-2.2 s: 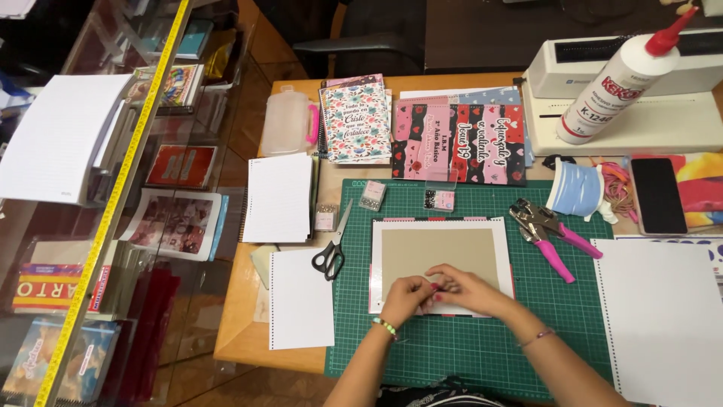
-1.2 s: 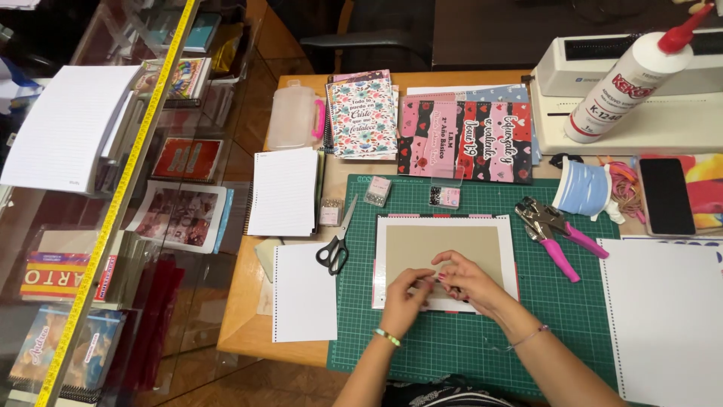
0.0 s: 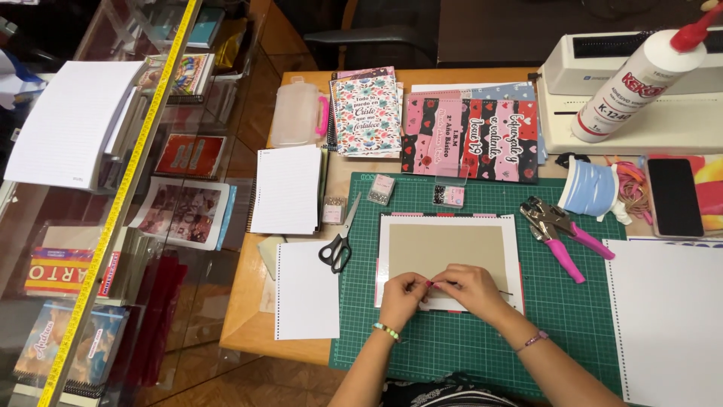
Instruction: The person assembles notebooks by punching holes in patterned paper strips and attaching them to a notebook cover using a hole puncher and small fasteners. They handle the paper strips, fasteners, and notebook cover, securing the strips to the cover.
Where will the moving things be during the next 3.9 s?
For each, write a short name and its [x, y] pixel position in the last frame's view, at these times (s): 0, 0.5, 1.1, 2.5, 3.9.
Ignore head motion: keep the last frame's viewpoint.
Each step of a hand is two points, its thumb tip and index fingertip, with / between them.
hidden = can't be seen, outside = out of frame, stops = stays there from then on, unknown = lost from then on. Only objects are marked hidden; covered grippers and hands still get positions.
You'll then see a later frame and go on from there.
pink, red and black striped notebook cover: [448, 261] [447, 261] [447, 261] [464, 252] [451, 270]
black elastic cord: [474, 287] [487, 290] [499, 293] hidden hidden
left hand: [428, 284]/[432, 286] [398, 287]/[385, 266] [376, 269]/[370, 256] [415, 241]/[420, 234] [432, 229]/[433, 203]
right hand: [437, 283]/[433, 284] [484, 260]/[483, 258] [499, 256]/[498, 255] [508, 212]/[506, 204] [441, 215]/[449, 220]

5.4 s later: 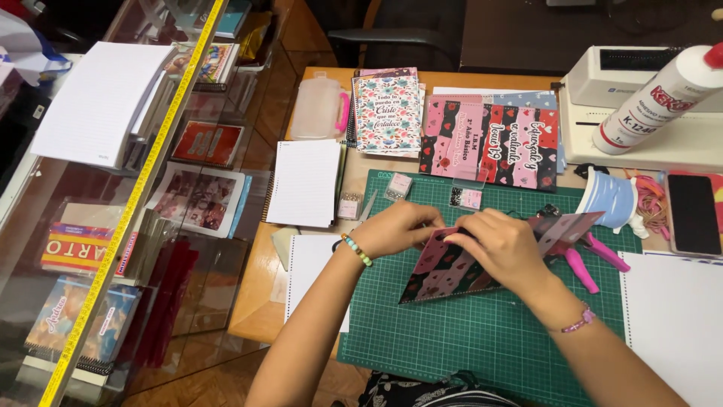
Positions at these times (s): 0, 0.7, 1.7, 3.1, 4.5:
pink, red and black striped notebook cover: [491, 257] [494, 255] [520, 225] [450, 229] [463, 299]
black elastic cord: hidden hidden [487, 229] [492, 184] hidden
left hand: [441, 232]/[440, 234] [442, 252]/[443, 241] [428, 280]/[432, 291] [476, 170]/[479, 167] [466, 224]/[463, 229]
right hand: [446, 237]/[456, 228] [444, 241]/[453, 232] [461, 271]/[449, 267] [486, 190]/[504, 181] [471, 234]/[477, 206]

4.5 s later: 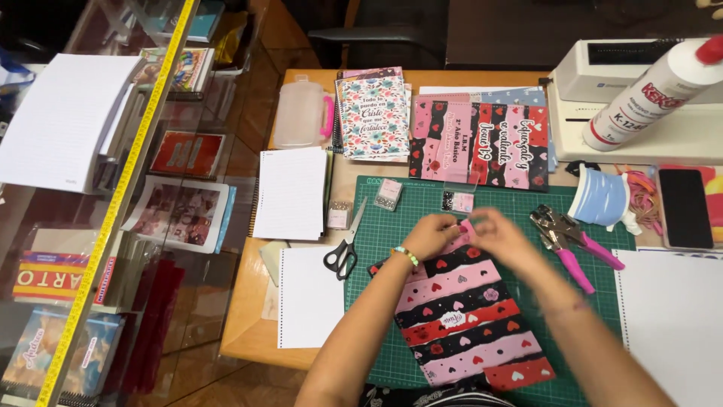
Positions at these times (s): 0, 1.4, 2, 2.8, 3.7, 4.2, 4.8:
pink, red and black striped notebook cover: [461, 310] [449, 303] [458, 304] [456, 300] [462, 292] [467, 293] [474, 294]
black elastic cord: hidden [442, 230] [456, 227] [446, 213] [458, 220] [458, 218] [425, 208]
left hand: [460, 232]/[458, 238] [421, 224]/[422, 228] [433, 224]/[434, 230] [441, 219]/[445, 226] [429, 215]/[433, 220] [435, 219]/[433, 215] [431, 212]/[423, 229]
right hand: [466, 243]/[470, 213] [533, 298]/[526, 280] [458, 233]/[458, 224] [452, 227]/[458, 209] [452, 227]/[451, 224] [452, 225]/[448, 223] [533, 243]/[560, 222]

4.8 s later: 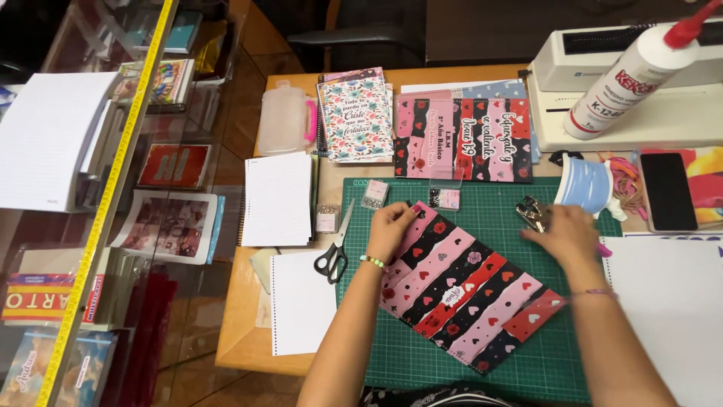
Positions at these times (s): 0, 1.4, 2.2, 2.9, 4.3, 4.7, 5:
pink, red and black striped notebook cover: [463, 288] [453, 284] [439, 279] [374, 266] [392, 253] [391, 257] [390, 261]
pink-handled punch pliers: [550, 226] [492, 209] [496, 212] [516, 245] [498, 214] stops
black elastic cord: [410, 206] [416, 196] [422, 209] [465, 231] hidden hidden hidden
left hand: [416, 209]/[409, 226] [426, 201]/[425, 215] [430, 215]/[425, 227] [455, 240]/[450, 244] [458, 198]/[448, 202] [458, 200]/[445, 203] [458, 207]/[447, 210]
right hand: [520, 233]/[546, 210] [512, 220]/[498, 181] [529, 227]/[516, 172] [548, 266]/[538, 207] [509, 237]/[506, 200] [508, 238]/[506, 200] [514, 233]/[511, 200]

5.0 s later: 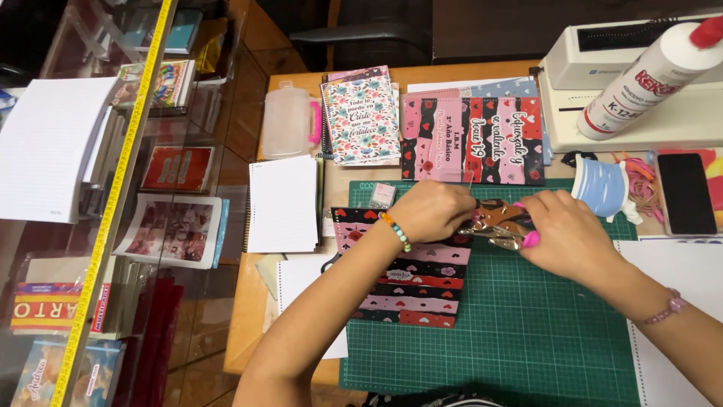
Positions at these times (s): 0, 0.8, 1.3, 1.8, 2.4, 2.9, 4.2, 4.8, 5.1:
pink, red and black striped notebook cover: [401, 269] [403, 295] [404, 294] [396, 285] [390, 270] [364, 239] [353, 201] [348, 188] [341, 186]
pink-handled punch pliers: [513, 225] [518, 225] [514, 219] [513, 234] [506, 233] [495, 238] [463, 226] [463, 231] [471, 232]
left hand: [472, 214]/[459, 216] [465, 194]/[453, 194] [467, 192]/[446, 192] [471, 201]/[454, 203] [471, 205]/[465, 207] [484, 177]/[484, 178] [504, 255]/[474, 242] [417, 214]/[413, 203] [420, 222]/[411, 209]
right hand: [529, 239]/[525, 205] [532, 249]/[517, 252] [522, 246]/[521, 237] [524, 260]/[524, 247] [506, 256]/[501, 230] [489, 272]/[491, 256] [446, 252]/[458, 249] [454, 258]/[461, 223] [462, 257]/[477, 221]

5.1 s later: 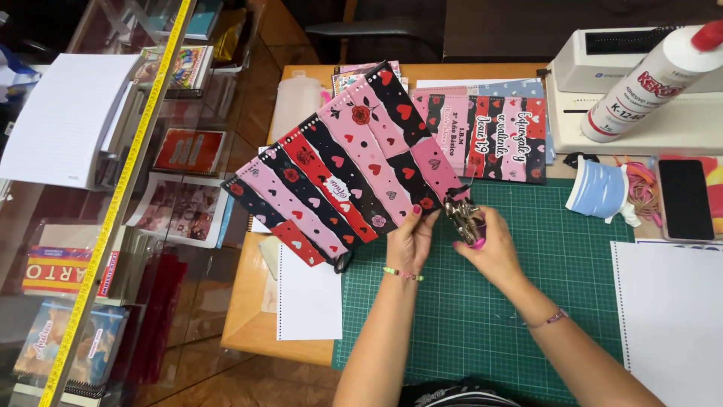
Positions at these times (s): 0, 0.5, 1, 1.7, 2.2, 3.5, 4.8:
pink, red and black striped notebook cover: [345, 170] [344, 176] [342, 185] [334, 215] [326, 231] [363, 141] [384, 138]
pink-handled punch pliers: [468, 223] [470, 223] [470, 228] [463, 234] [476, 242] [475, 211] [487, 213]
left hand: [418, 209]/[410, 196] [416, 215]/[411, 202] [413, 218]/[404, 196] [399, 230]/[401, 226] [393, 247]/[404, 243] [515, 262]/[463, 212] [421, 192]/[413, 182]
right hand: [458, 246]/[474, 212] [459, 242]/[481, 209] [471, 233]/[489, 210] [466, 239]/[480, 216] [471, 230]/[491, 221] [463, 223]/[472, 225] [471, 234]/[470, 223]

